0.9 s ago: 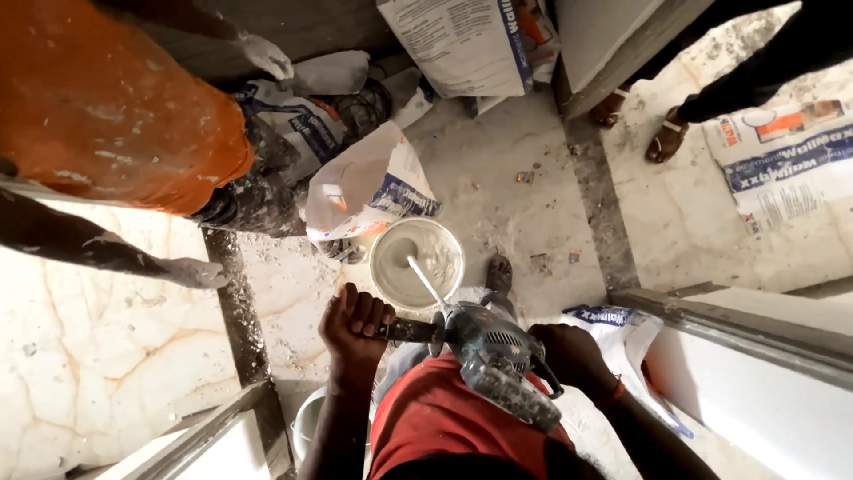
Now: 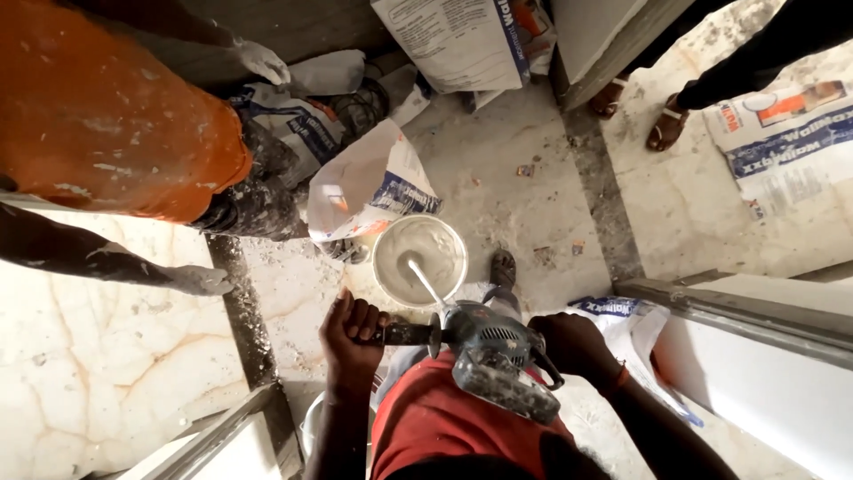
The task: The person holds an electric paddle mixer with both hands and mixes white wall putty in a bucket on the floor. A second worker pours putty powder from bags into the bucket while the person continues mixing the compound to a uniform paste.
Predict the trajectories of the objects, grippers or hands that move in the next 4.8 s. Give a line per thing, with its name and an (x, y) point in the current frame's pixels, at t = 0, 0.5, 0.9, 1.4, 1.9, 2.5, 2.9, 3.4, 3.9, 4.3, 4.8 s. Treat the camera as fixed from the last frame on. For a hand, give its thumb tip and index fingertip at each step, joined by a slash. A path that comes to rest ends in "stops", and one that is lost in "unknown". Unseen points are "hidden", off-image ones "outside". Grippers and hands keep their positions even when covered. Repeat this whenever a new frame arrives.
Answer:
electric paddle mixer: (482, 339) (489, 337) (484, 340) (479, 337) (490, 332) (460, 299) (457, 299) (470, 309) (451, 292) (468, 316) (460, 359)
left hand: (343, 292)/(344, 320) (350, 277)/(350, 306) (346, 294)/(347, 315) (335, 293)/(337, 324) (352, 277)/(354, 303) (361, 262)/(362, 283) (351, 296)/(353, 316) (337, 285)/(335, 308) (360, 281)/(362, 295) (366, 323)/(371, 328) (368, 367)/(368, 365)
right hand: (533, 349)/(535, 339) (541, 351)/(544, 340) (540, 351)/(544, 342) (533, 348)/(533, 336) (541, 349)/(544, 337) (505, 303)/(504, 298) (503, 293)/(500, 286) (531, 317)/(530, 311) (495, 279)/(494, 275) (509, 304)/(517, 298) (498, 349)/(510, 343)

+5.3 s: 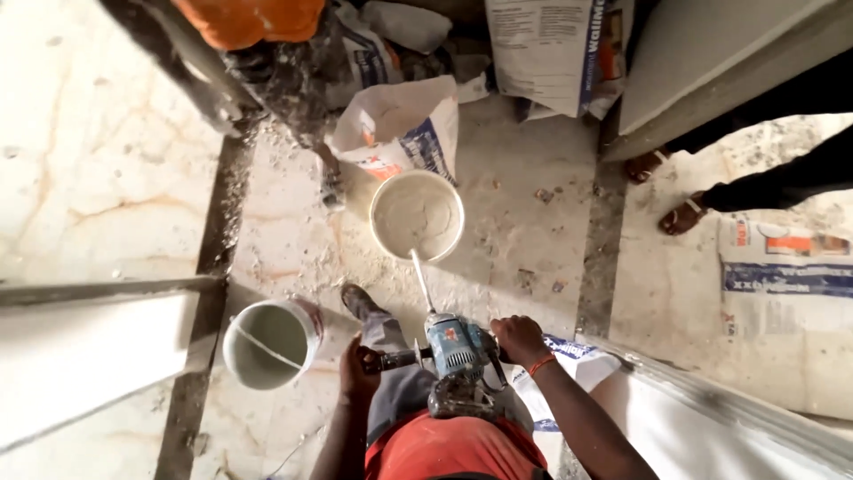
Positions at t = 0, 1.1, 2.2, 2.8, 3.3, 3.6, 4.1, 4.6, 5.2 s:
electric paddle mixer: (450, 347) (431, 417) (434, 413) (436, 395) (445, 347) (453, 329) (456, 323) (411, 302) (426, 286)
left hand: (356, 338)/(358, 358) (344, 391)/(343, 413) (339, 390)/(335, 401) (336, 366)/(336, 379) (312, 333)/(317, 346) (322, 316)/(325, 338) (361, 245)/(352, 263) (318, 202)/(325, 215) (339, 188)/(335, 205)
right hand: (503, 338)/(501, 335) (487, 418)/(484, 414) (483, 418)/(484, 413) (498, 401)/(500, 397) (512, 349)/(515, 342) (510, 338)/(513, 327) (502, 344)/(503, 337) (459, 343)/(468, 338) (470, 325)/(474, 316)

